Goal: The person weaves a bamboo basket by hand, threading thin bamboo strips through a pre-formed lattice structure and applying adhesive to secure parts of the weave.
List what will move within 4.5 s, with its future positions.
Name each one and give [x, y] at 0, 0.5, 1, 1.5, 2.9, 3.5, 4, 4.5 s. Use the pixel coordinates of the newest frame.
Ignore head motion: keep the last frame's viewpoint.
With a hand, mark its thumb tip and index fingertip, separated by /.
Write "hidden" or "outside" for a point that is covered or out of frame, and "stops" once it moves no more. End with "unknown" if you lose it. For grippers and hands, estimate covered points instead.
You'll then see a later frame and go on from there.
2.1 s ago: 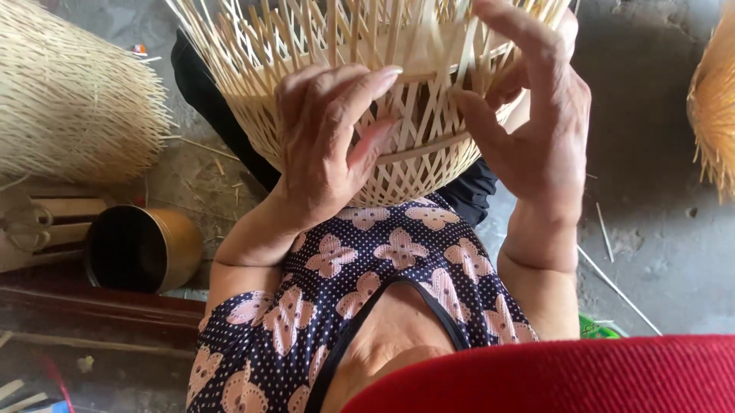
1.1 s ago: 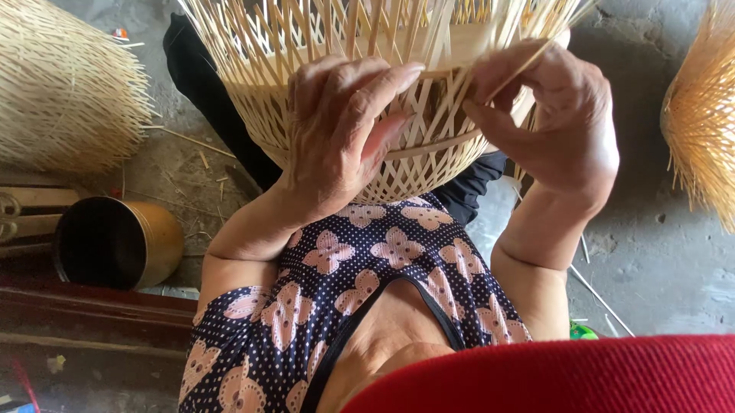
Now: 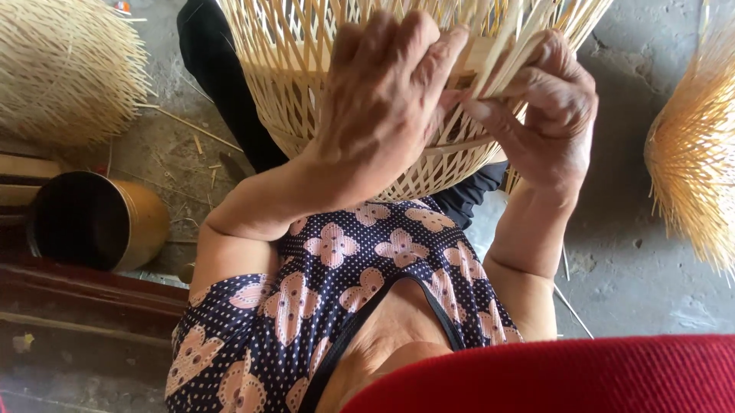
left hand: [438, 75]/[456, 32] [464, 83]/[464, 74] [471, 78]/[467, 78] [475, 83]/[488, 49] [466, 91]/[465, 2] [460, 89]/[461, 22] [466, 98]/[473, 40] [451, 78]/[460, 19]
right hand: [462, 112]/[473, 90] [488, 101]/[498, 83] [484, 87]/[502, 73] [505, 96]/[518, 75] [476, 75]/[495, 57] [464, 73]/[481, 55] [464, 88]/[484, 63] [469, 88]/[479, 70]

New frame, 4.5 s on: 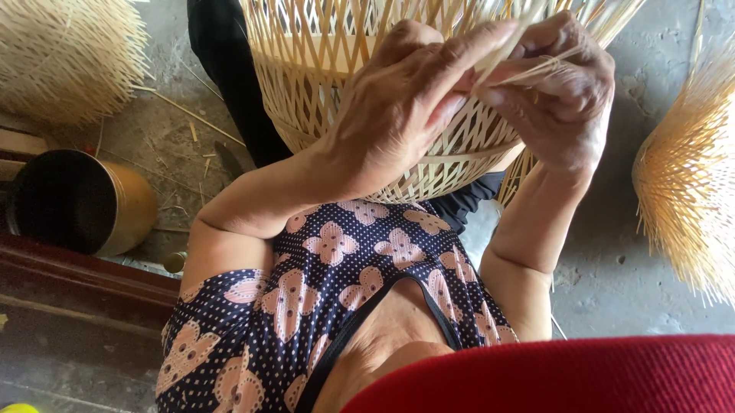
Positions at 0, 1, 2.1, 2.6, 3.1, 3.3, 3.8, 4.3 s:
open-weave bamboo basket in progress: [413, 89] [416, 92] [437, 102] [472, 108] [447, 90] [434, 97] [413, 94] [406, 93]
long thin bamboo strip: hidden hidden hidden hidden [621, 259] [628, 183] [607, 128] [592, 119]
left hand: [469, 86]/[492, 29] [467, 89]/[475, 50] [448, 117]/[470, 96] [439, 110]/[429, 76] [422, 116]/[425, 91] [448, 134]/[463, 110] [447, 139]/[465, 113] [441, 134]/[461, 109]
right hand: [485, 97]/[496, 81] [492, 68]/[519, 39] unknown

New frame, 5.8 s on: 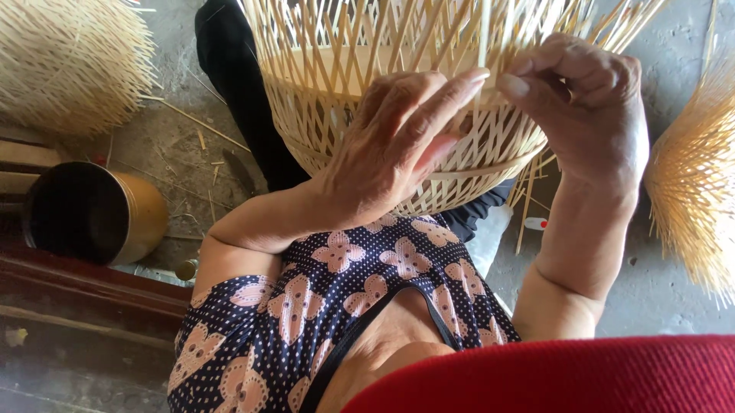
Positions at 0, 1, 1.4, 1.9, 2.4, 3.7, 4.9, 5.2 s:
long thin bamboo strip: [563, 75] [551, 73] [549, 76] [548, 74] [526, 67] [542, 57] [548, 52] [563, 43]
left hand: [458, 134]/[467, 79] [457, 134]/[450, 84] [461, 135]/[451, 88] [459, 137]/[459, 83] [459, 133]/[445, 76] [460, 134]/[446, 68] [457, 138]/[445, 75] [461, 142]/[445, 75]
right hand: [506, 80]/[513, 78] [516, 76]/[531, 69] [503, 79]/[518, 62] [505, 77]/[520, 62] [538, 75]/[544, 64] [505, 70]/[494, 64] [484, 79]/[490, 64] [479, 83]/[480, 73]

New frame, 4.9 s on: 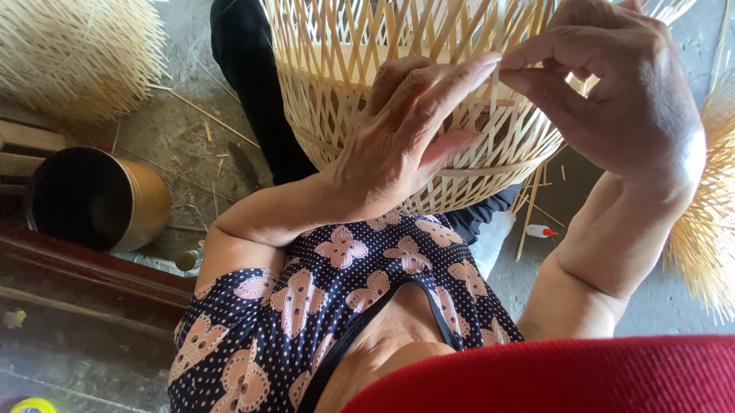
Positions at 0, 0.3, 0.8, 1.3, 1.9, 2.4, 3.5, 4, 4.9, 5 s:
open-weave bamboo basket in progress: [431, 98] [428, 97] [433, 101] [438, 100] [450, 100] [442, 101] [478, 86] [509, 93] [462, 99] [448, 96]
small glue bottle with red nozzle: [540, 231] [540, 231] [540, 231] [540, 231] [540, 231] [540, 231] [540, 231] [613, 235] [714, 151] [673, 140]
long thin bamboo strip: [580, 52] [596, 43] [554, 75] [556, 82] [579, 81] [633, 100] [519, 56] [561, 99] [648, 109] [631, 106]
left hand: [475, 136]/[477, 68] [478, 140]/[475, 68] [476, 142]/[477, 71] [477, 146]/[481, 68] [477, 142]/[484, 77] [481, 127]/[512, 69] [416, 107]/[379, 70] [443, 126]/[438, 90] [482, 129]/[498, 95] [480, 133]/[493, 95]
right hand: [509, 77]/[516, 61] [504, 80]/[505, 70] [515, 85]/[505, 68] [510, 90]/[500, 79] [549, 106]/[554, 84] [536, 112]/[544, 96] [575, 178]/[619, 187] [567, 209]/[570, 224] [560, 174]/[618, 148] [537, 166]/[588, 137]

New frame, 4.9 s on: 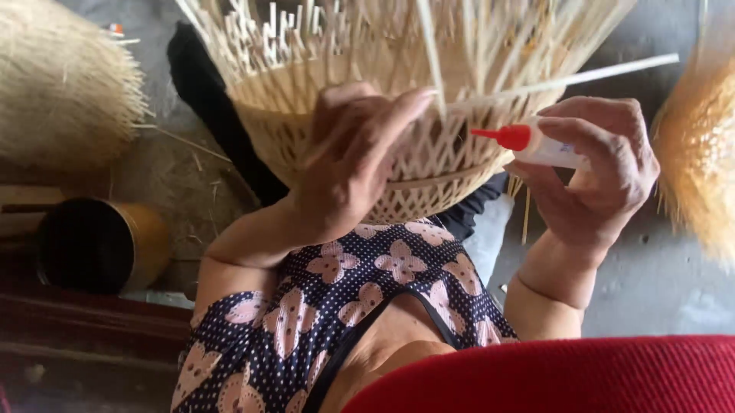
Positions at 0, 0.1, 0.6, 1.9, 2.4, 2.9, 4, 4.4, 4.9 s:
open-weave bamboo basket in progress: [390, 103] [377, 103] [369, 102] [378, 101] [365, 101] [348, 118] [423, 100] [409, 113] [387, 111]
small glue bottle with red nozzle: [544, 142] [522, 133] [521, 119] [534, 129] [434, 159] [589, 118] [588, 207] hidden hidden
long thin bamboo strip: [563, 81] [545, 82] [525, 76] [540, 69] [449, 29] [493, 82] [516, 83] [573, 80] [554, 102]
left hand: [422, 126]/[416, 97] [422, 129]/[410, 97] [414, 128]/[409, 96] [417, 124]/[418, 89] [435, 115]/[445, 88] [413, 120]/[407, 96] [426, 113]/[429, 92] [422, 117]/[428, 97] [432, 127]/[427, 106]
right hand: [506, 154]/[553, 120] [485, 150]/[520, 115] [498, 142]/[521, 105] [495, 146]/[503, 101] [467, 144]/[471, 112] [713, 104]/outside [559, 205]/[615, 234] [640, 133]/[641, 125] [481, 109]/[506, 96]

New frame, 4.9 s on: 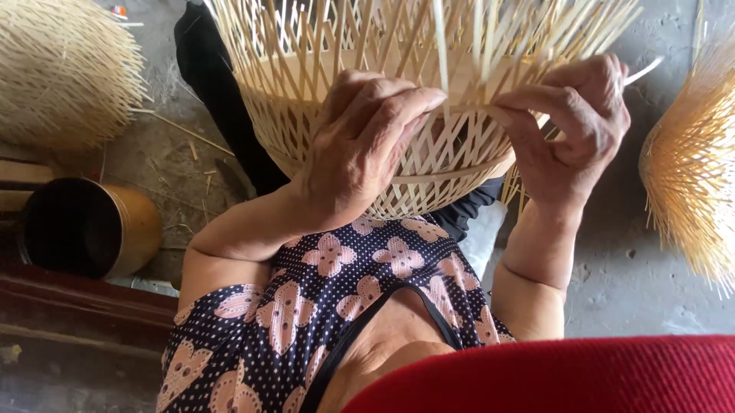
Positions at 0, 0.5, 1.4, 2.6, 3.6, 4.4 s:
open-weave bamboo basket in progress: [390, 98] [395, 99] [396, 101] [391, 110] [385, 113] [392, 105]
long thin bamboo strip: [557, 101] [552, 106] [611, 127] [542, 103] [482, 102] [493, 94]
left hand: [434, 118]/[431, 93] [432, 119]/[441, 102] [438, 122]/[431, 114] [440, 110]/[435, 99] [380, 92]/[372, 75] [429, 82]/[422, 81]
right hand: [484, 106]/[510, 93] [558, 120]/[560, 114] [455, 91]/[483, 73] [480, 101]/[503, 97] [473, 94]/[487, 92] [475, 88]/[490, 89]

